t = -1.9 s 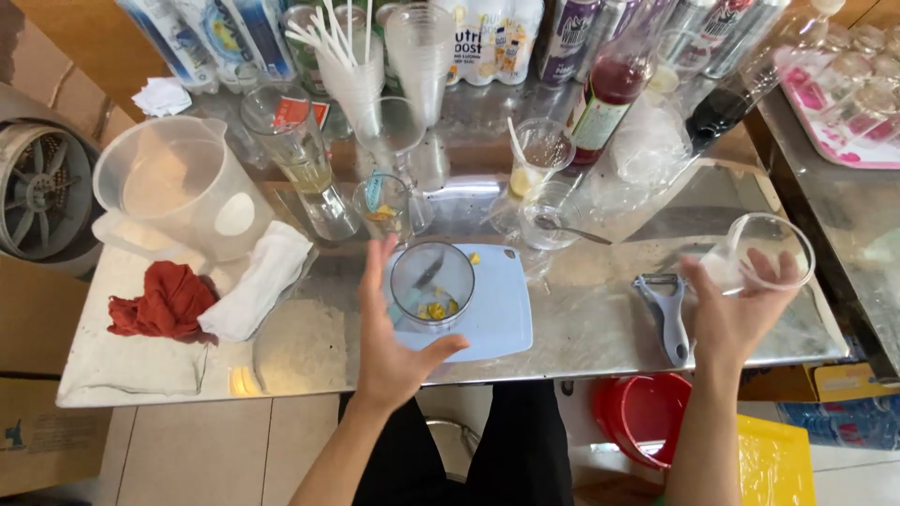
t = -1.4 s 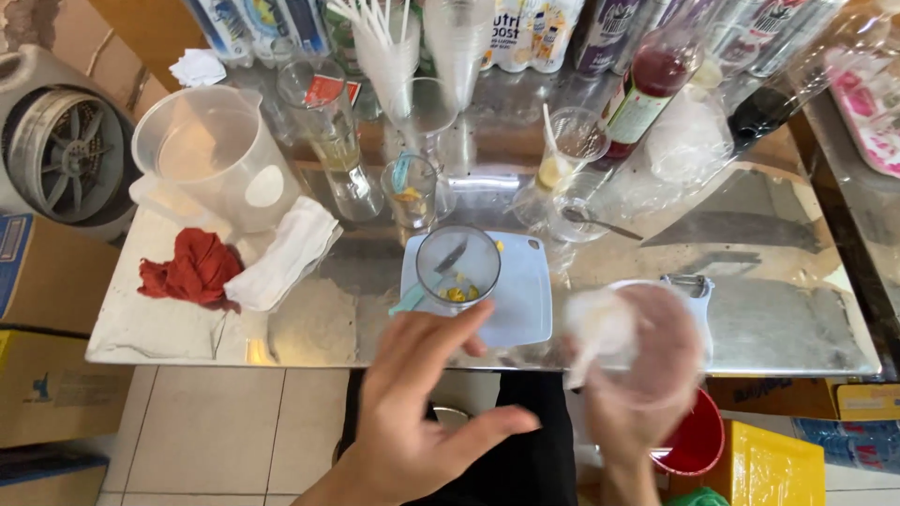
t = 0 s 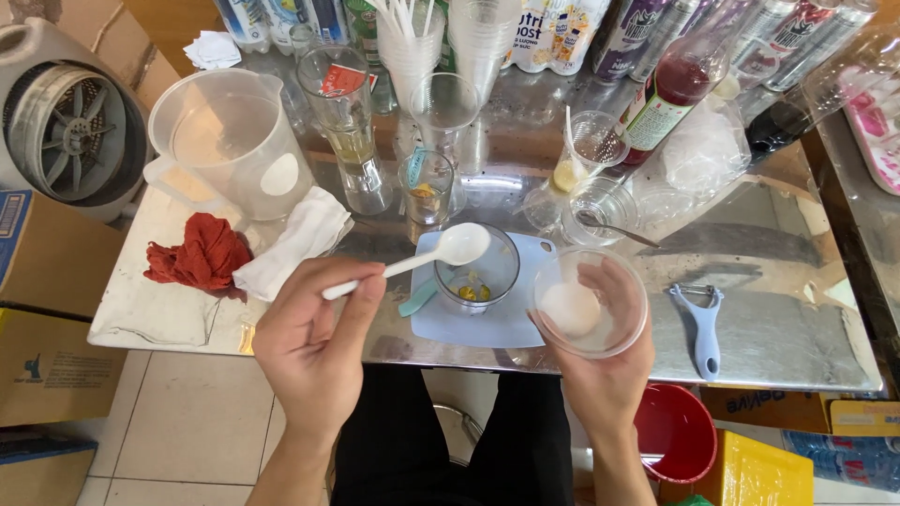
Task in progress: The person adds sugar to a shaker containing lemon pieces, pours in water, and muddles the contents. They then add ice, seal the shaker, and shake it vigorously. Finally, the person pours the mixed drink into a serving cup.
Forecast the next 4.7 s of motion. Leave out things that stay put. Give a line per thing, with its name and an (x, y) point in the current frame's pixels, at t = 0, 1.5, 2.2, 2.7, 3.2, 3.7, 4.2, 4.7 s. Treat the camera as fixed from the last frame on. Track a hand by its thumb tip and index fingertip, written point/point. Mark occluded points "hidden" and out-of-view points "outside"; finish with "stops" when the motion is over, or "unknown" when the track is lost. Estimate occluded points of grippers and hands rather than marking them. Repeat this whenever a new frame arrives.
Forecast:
clear plastic cup of sugar: (586, 302) (580, 310) (560, 318) (547, 321) (560, 314) (579, 307) (565, 316) (568, 336)
white plastic spoon: (408, 264) (423, 276) (439, 306) (513, 329) (469, 305) (436, 278) (439, 304) (514, 335)
left hand: (374, 279)/(375, 270) (404, 298)/(411, 283) (413, 338)/(410, 322) (500, 351)/(504, 342) (441, 336)/(437, 317) (422, 306)/(426, 289) (421, 340)/(419, 325) (526, 338)/(530, 333)
right hand: (532, 319)/(608, 260) (529, 325)/(599, 268) (518, 327)/(574, 279) (514, 330)/(570, 280) (513, 324)/(570, 275) (534, 323)/(598, 270) (523, 333)/(582, 278) (528, 354)/(574, 300)

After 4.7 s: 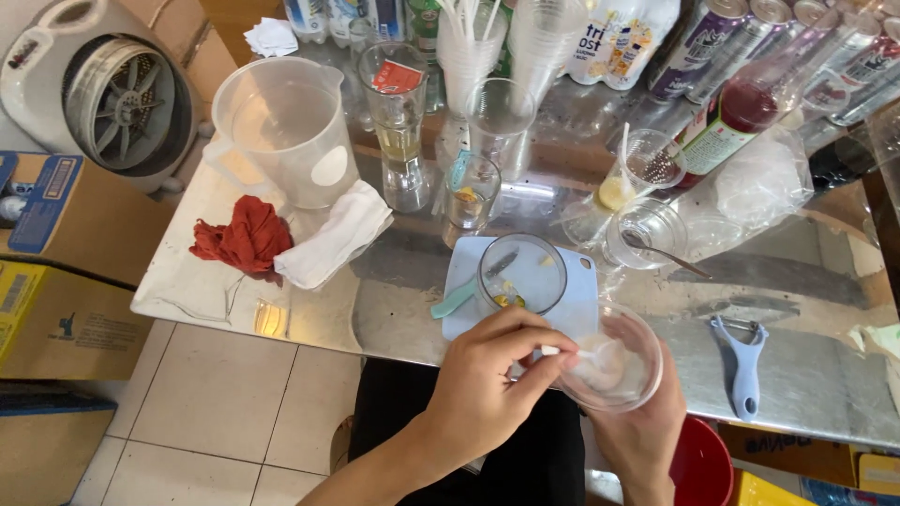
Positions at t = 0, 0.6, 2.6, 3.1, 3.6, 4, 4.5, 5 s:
clear plastic cup of sugar: (613, 360) (847, 354) (848, 295) stops
white plastic spoon: (570, 354) (846, 338) (844, 279) stops
large translucent plastic pitcher: (288, 132) (288, 132) hidden (353, 45) (239, 43) (266, 119) (275, 119) (275, 119)
left hand: (570, 356)/(574, 352) (203, 145)/(228, 160) unknown
right hand: (563, 372)/(617, 322) (810, 346)/(852, 340) (821, 324)/(894, 328) (715, 379)/(730, 371) (503, 337)/(568, 263) (485, 343)/(548, 252) (493, 316)/(562, 248) (492, 318)/(565, 251)

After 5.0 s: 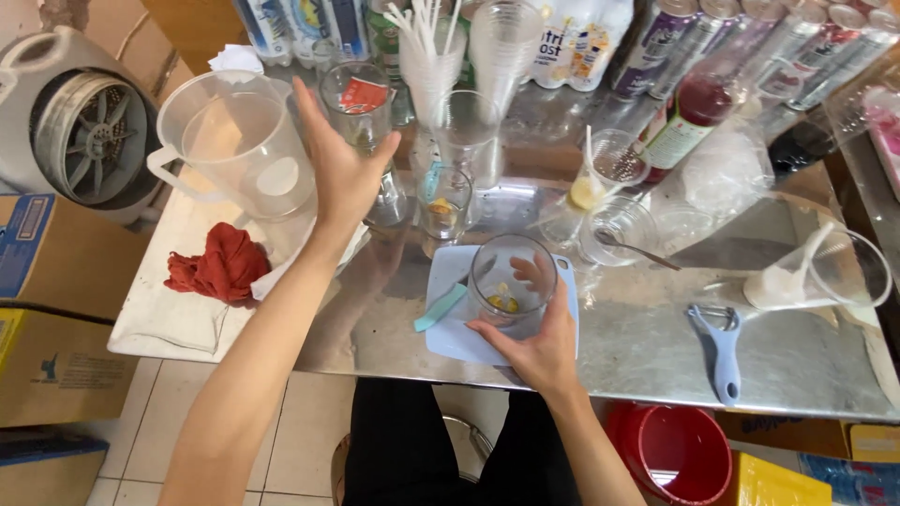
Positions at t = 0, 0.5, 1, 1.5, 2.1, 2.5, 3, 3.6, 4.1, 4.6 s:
clear plastic shaker with lemon pieces: (512, 282) (511, 306) (510, 306) (495, 296) stops
tall clear drinking glass: (360, 112) (375, 129) (400, 267) (396, 280) (390, 262) (391, 259) (396, 257) (394, 254) stops
left hand: (394, 131)/(296, 80) (408, 150)/(333, 85) (421, 295)/(399, 231) (402, 313)/(441, 240) (410, 298)/(475, 239) (422, 300)/(482, 234) (424, 286)/(488, 233) (434, 281)/(498, 229) stops
right hand: (472, 326)/(539, 254) (486, 328)/(543, 267) (481, 330)/(541, 267) (473, 336)/(530, 269) (473, 337)/(536, 266) stops

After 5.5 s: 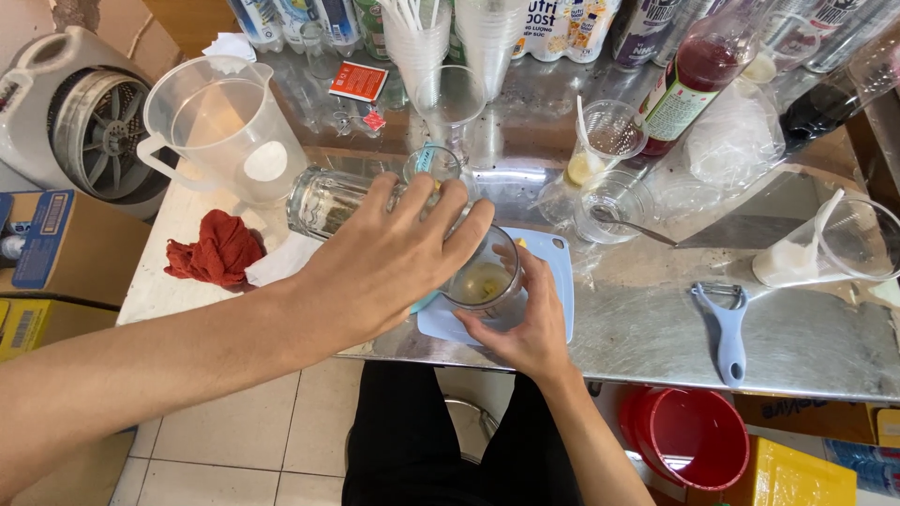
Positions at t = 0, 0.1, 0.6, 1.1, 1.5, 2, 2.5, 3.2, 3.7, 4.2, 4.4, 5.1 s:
clear plastic shaker with lemon pieces: (485, 275) (485, 277) (488, 285) (493, 291) (493, 293) (490, 289) (486, 299) (501, 274) (484, 275) (498, 285) (519, 283) (537, 275)
tall clear drinking glass: (363, 219) (362, 218) (370, 213) (375, 209) (375, 210) (373, 205) (321, 176) (327, 131) (336, 114) stops
left hand: (405, 273)/(481, 203) (403, 268)/(481, 203) (418, 269)/(497, 217) (434, 264)/(504, 222) (440, 263)/(499, 226) (437, 256)/(496, 228) (366, 216)/(294, 120) (365, 134)/(286, 80) (376, 131)/(292, 72) (374, 123)/(278, 66) (369, 143)/(262, 95) (409, 274)/(395, 256)
right hand: (458, 314)/(517, 243) (458, 315)/(516, 243) (457, 317)/(514, 246) (456, 317)/(508, 246) (453, 317)/(505, 250) (457, 319)/(512, 248) (458, 338)/(515, 260) (458, 314)/(514, 250) (442, 315)/(495, 251) (457, 325)/(511, 259) (466, 322)/(529, 260) (480, 315)/(547, 252)

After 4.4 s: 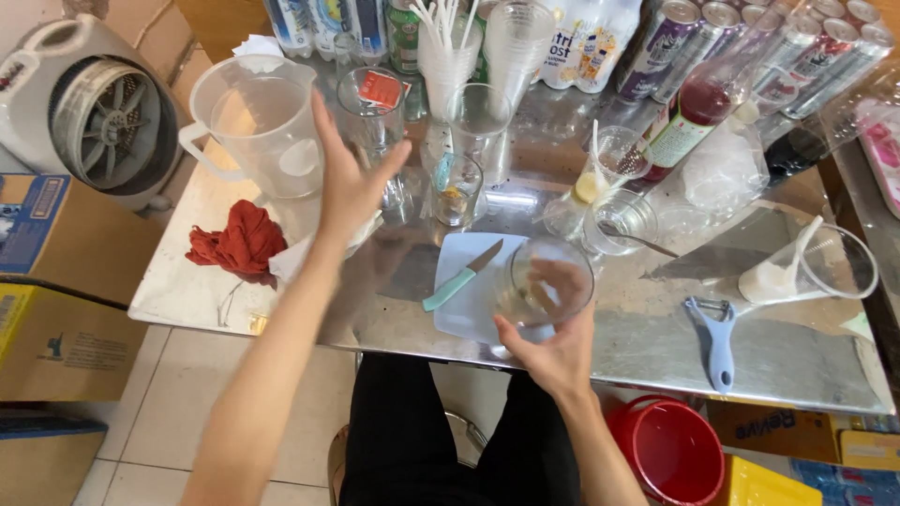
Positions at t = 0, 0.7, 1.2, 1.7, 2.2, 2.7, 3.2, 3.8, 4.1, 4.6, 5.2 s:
clear plastic shaker with lemon pieces: (546, 284) (562, 278) (560, 285) (566, 300) (562, 316) (568, 299) (564, 316) (550, 328) (545, 327) (548, 323) (607, 303)
left hand: (412, 148)/(315, 97) (434, 274)/(423, 256) (438, 279)/(424, 262) (439, 279)/(426, 263) (439, 279)/(426, 264) (437, 277)/(425, 263) (437, 277)/(427, 263) (431, 277)/(426, 265) stops
right hand: (494, 319)/(555, 263) (506, 313)/(571, 257) (505, 319)/(567, 263) (507, 321)/(576, 266) (504, 322)/(588, 270) (509, 319)/(578, 268) (508, 328)/(583, 275) (508, 345)/(582, 285) (502, 341)/(577, 284) (511, 336)/(579, 278) (549, 323)/(615, 275)

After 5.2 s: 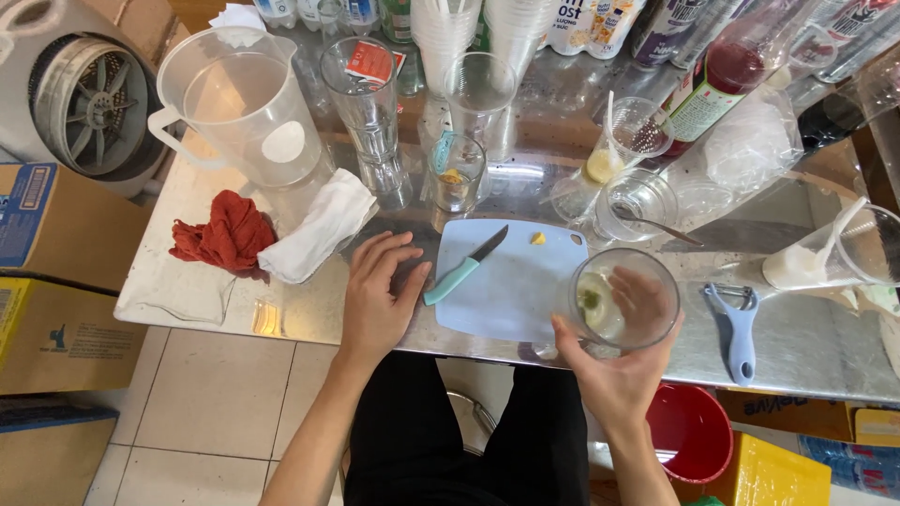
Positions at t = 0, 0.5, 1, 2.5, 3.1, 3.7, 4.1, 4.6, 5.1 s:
clear plastic shaker with lemon pieces: (622, 299) (591, 295) (561, 294) outside outside outside outside outside outside
yellow rectangular cooler lid: (782, 472) (782, 472) (782, 472) (782, 472) (782, 472) outside outside outside outside
left hand: (425, 268)/(420, 255) (431, 254)/(425, 248) (446, 251)/(438, 250) outside outside outside outside outside outside
right hand: (557, 321)/(631, 269) (524, 311)/(600, 269) (518, 315)/(608, 269) outside outside outside outside outside outside

